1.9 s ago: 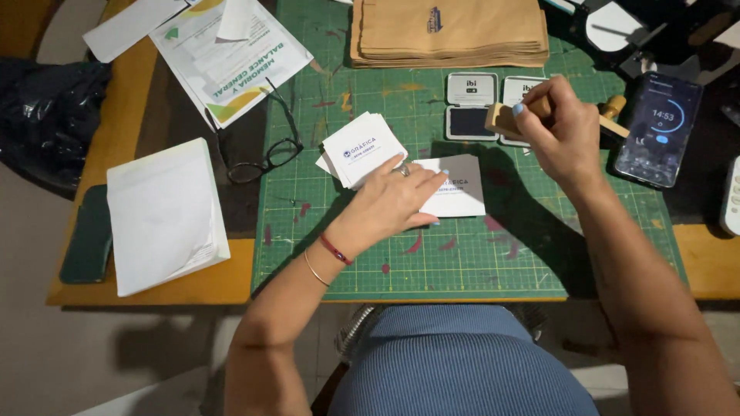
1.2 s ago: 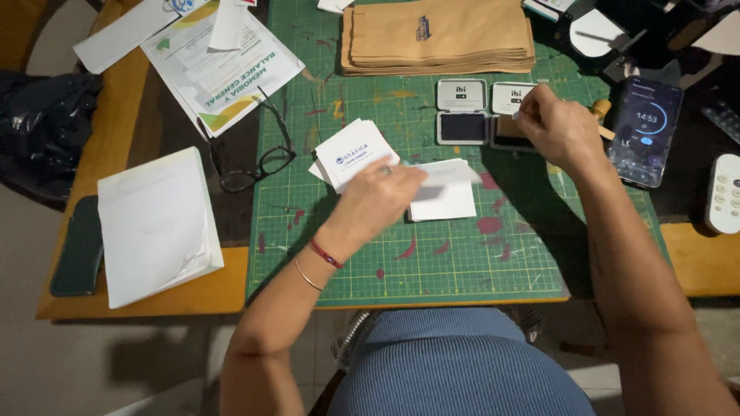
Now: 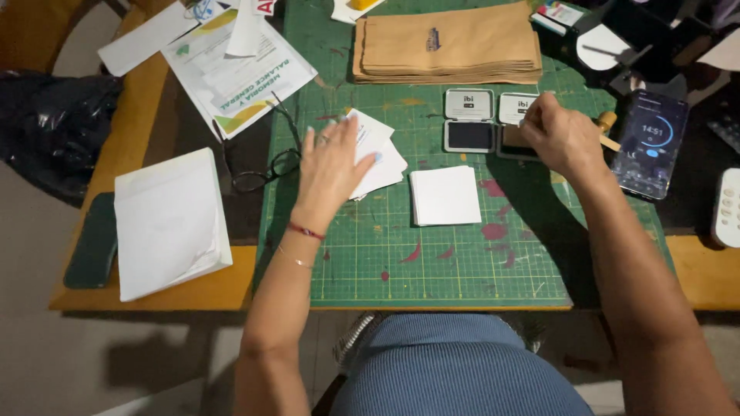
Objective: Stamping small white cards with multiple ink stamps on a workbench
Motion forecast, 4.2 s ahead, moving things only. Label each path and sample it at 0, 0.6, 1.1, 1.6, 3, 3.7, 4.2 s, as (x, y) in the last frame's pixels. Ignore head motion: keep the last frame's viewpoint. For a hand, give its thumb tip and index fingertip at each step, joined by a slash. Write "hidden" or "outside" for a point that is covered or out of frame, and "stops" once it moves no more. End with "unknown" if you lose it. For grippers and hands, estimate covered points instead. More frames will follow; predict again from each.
small white card: (360, 136) (359, 144) (371, 157) (372, 156) (357, 158) stops
left hand: (380, 155)/(355, 114) (386, 122)/(362, 91) (395, 192)/(383, 112) (397, 174)/(382, 115) (426, 182)/(427, 158) stops

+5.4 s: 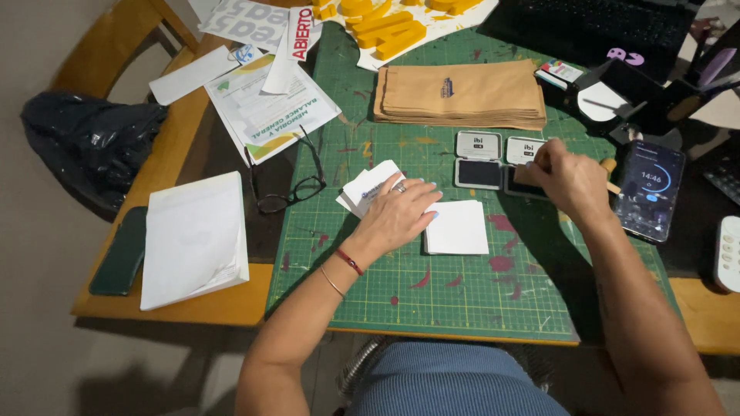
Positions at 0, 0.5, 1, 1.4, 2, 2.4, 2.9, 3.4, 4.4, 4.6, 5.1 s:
wooden rubber stamp: (534, 174) (474, 213) (456, 221) (457, 221) (457, 220) (515, 175) (519, 171) stops
small white card: (456, 226) (456, 226) (456, 226) (456, 226) (456, 226) (456, 226) (456, 226) (457, 220) (384, 189) stops
left hand: (434, 214)/(439, 196) (421, 198)/(428, 179) (423, 198)/(429, 180) (427, 203)/(436, 186) (431, 208)/(439, 189) (451, 251)/(455, 218) (448, 253)/(452, 219) (438, 233)/(441, 231) (407, 220)/(387, 160) (410, 225)/(390, 157) (405, 210)/(389, 151)
right hand: (531, 165)/(547, 160) (470, 210)/(479, 195) (451, 223)/(460, 208) (451, 221)/(456, 207) (449, 220)/(454, 205) (510, 171)/(520, 161) (513, 170)/(524, 159) stops

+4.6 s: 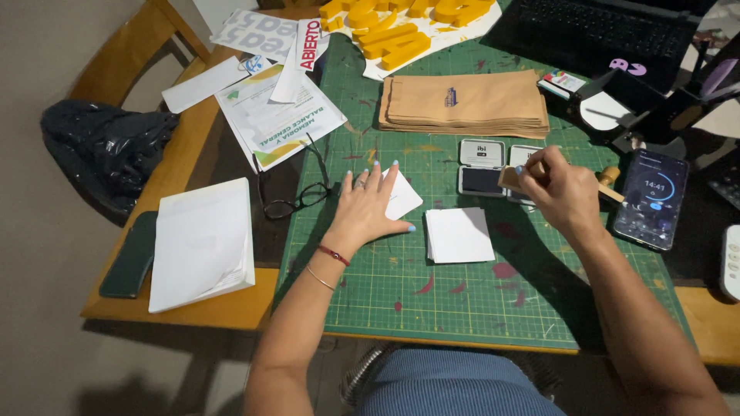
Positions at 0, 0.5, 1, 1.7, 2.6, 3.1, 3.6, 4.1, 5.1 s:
wooden rubber stamp: (525, 178) (524, 178) (524, 178) (531, 176) (536, 185) (535, 185) (532, 178) (467, 227) (482, 215)
left hand: (414, 231)/(395, 164) (409, 217)/(393, 158) (407, 222)/(391, 161) (398, 220)/(391, 168) (430, 225)/(437, 190) (426, 222)/(433, 189) (425, 219)/(431, 188) (429, 224)/(434, 190) (441, 267)/(448, 198)
right hand: (519, 176)/(529, 165) (518, 176)/(529, 164) (518, 177)/(530, 165) (530, 171)/(541, 163) (532, 180)/(547, 170) (536, 180)/(549, 171) (537, 173)/(546, 162) (464, 228)/(470, 209) (482, 213)/(490, 196)

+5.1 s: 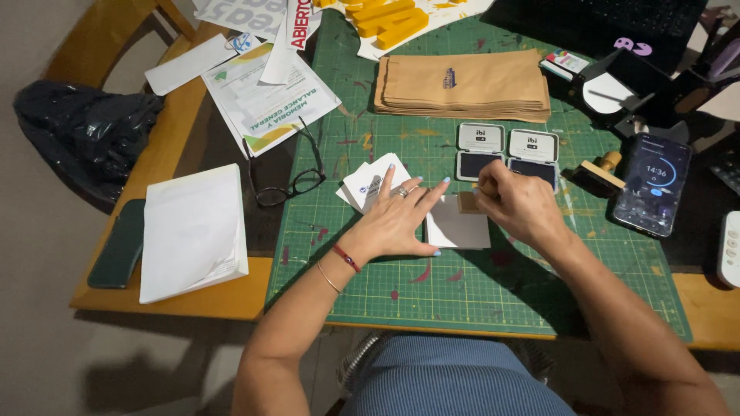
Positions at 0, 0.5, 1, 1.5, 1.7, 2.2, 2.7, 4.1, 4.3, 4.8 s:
wooden rubber stamp: (480, 200) (479, 200) (477, 200) (476, 199) (473, 200) (472, 198) (462, 211) (479, 198) (514, 170) (533, 165)
left hand: (438, 253)/(445, 183) (435, 250)/(445, 182) (435, 249)/(444, 183) (437, 251)/(445, 182) (436, 251)/(445, 182) (435, 249)/(443, 178) (436, 252)/(442, 178) (440, 258)/(444, 186) (444, 252)/(453, 201) (442, 248)/(455, 213)
right hand: (480, 198)/(488, 181) (478, 199)/(487, 182) (477, 201)/(485, 182) (476, 200)/(484, 183) (469, 201)/(479, 184) (468, 203)/(479, 183) (456, 214)/(463, 196) (471, 200)/(480, 181) (513, 173)/(525, 154) (534, 155)/(548, 143)

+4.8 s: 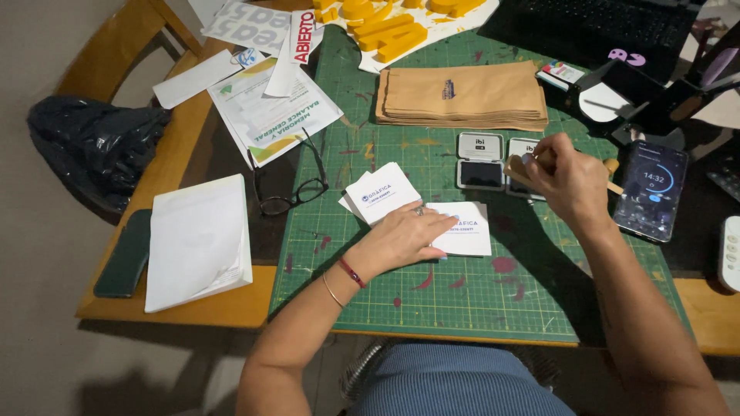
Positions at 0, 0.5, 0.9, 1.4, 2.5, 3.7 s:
wooden rubber stamp: (531, 172) (531, 171) (532, 171) (543, 158) (531, 176) (536, 172)
small white card: (458, 229) (461, 221) (395, 182) (388, 192) (375, 191) (375, 191)
left hand: (443, 255)/(455, 220) (432, 229)/(452, 223) (382, 186)/(380, 196) (398, 221)/(374, 206) (446, 257)/(441, 186) (439, 257)/(444, 190)
right hand: (531, 163)/(544, 151) (533, 162)/(544, 151) (533, 161)/(546, 151) (543, 153)/(557, 143) (533, 171)/(543, 160) (528, 165)/(550, 153)

